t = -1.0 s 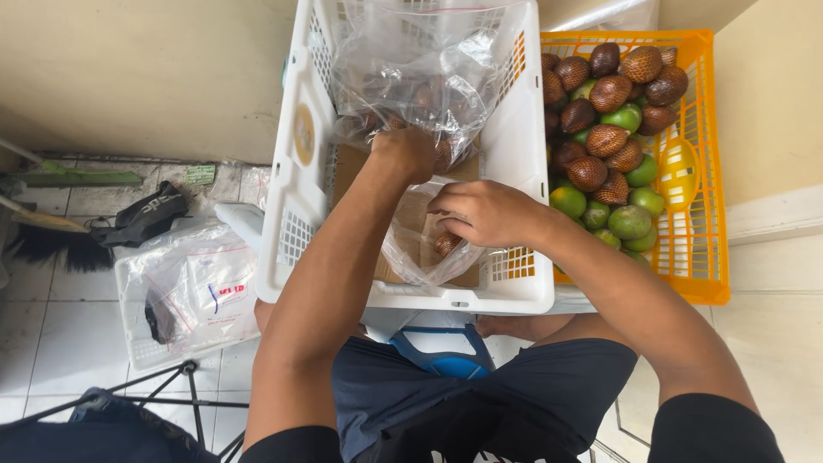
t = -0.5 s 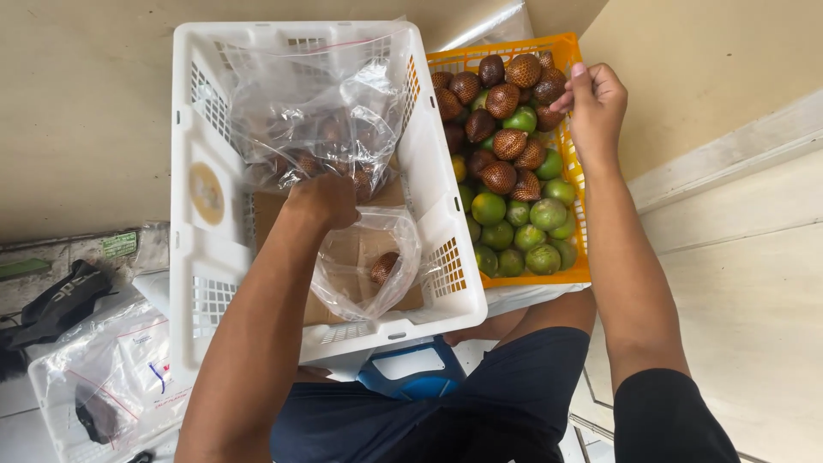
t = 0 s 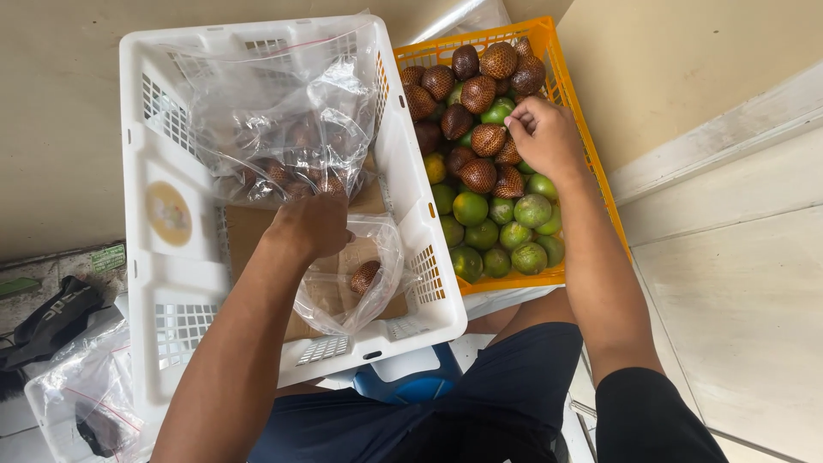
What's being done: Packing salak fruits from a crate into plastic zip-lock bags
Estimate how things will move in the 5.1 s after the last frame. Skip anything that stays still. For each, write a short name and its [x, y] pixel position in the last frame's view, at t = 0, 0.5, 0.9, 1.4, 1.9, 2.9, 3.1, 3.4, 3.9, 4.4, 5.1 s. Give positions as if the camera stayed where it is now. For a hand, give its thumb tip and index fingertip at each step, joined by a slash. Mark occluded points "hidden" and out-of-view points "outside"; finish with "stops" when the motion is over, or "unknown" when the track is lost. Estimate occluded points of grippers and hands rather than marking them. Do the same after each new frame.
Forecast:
brown scaly salak fruit: [478, 175] [478, 175] [478, 175] [478, 175] [478, 175] [478, 175] [478, 175] [487, 174] [474, 172] [459, 204] [457, 194]
left hand: [347, 235]/[339, 213] [348, 236]/[339, 213] [348, 235]/[339, 211] [349, 234]/[341, 210] [348, 236]/[340, 208] [347, 235]/[340, 207] [347, 235]/[339, 209] [348, 235]/[340, 210] [403, 182]/[402, 151] [452, 216]/[454, 194] [432, 194]/[432, 187]
right hand: [512, 120]/[512, 122] [511, 184]/[512, 163] [513, 194]/[513, 166] [519, 172]/[511, 162] [514, 171]/[511, 163] [509, 193]/[503, 163] [507, 194]/[503, 163] [479, 192]/[498, 164] [477, 196]/[463, 158] [468, 209]/[441, 190] [462, 201]/[436, 181]

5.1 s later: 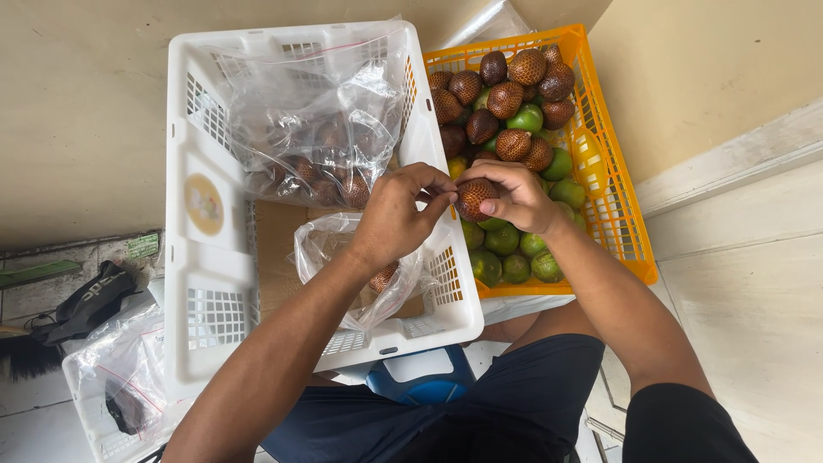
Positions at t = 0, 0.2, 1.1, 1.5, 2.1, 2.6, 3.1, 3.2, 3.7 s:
brown scaly salak fruit: [477, 198] [477, 197] [469, 182] [416, 209] [343, 273] [334, 270] [340, 258] stops
small clear plastic bag: [358, 268] [358, 268] [358, 268] [353, 280] [342, 290] [333, 297] [335, 284] [333, 286] [330, 289]
left hand: [452, 196]/[453, 189] [452, 196]/[452, 190] [387, 191]/[379, 183] [334, 221]/[324, 204] [326, 201]/[330, 198] [326, 200]/[333, 199] [328, 203]/[330, 200] stops
right hand: [482, 204]/[457, 184] [476, 209]/[455, 182] [463, 203]/[469, 156] [421, 233]/[416, 189] [352, 276]/[346, 273] [332, 275]/[335, 261] [340, 319]/[338, 317] [335, 321]/[325, 314] [314, 256]/[319, 249]

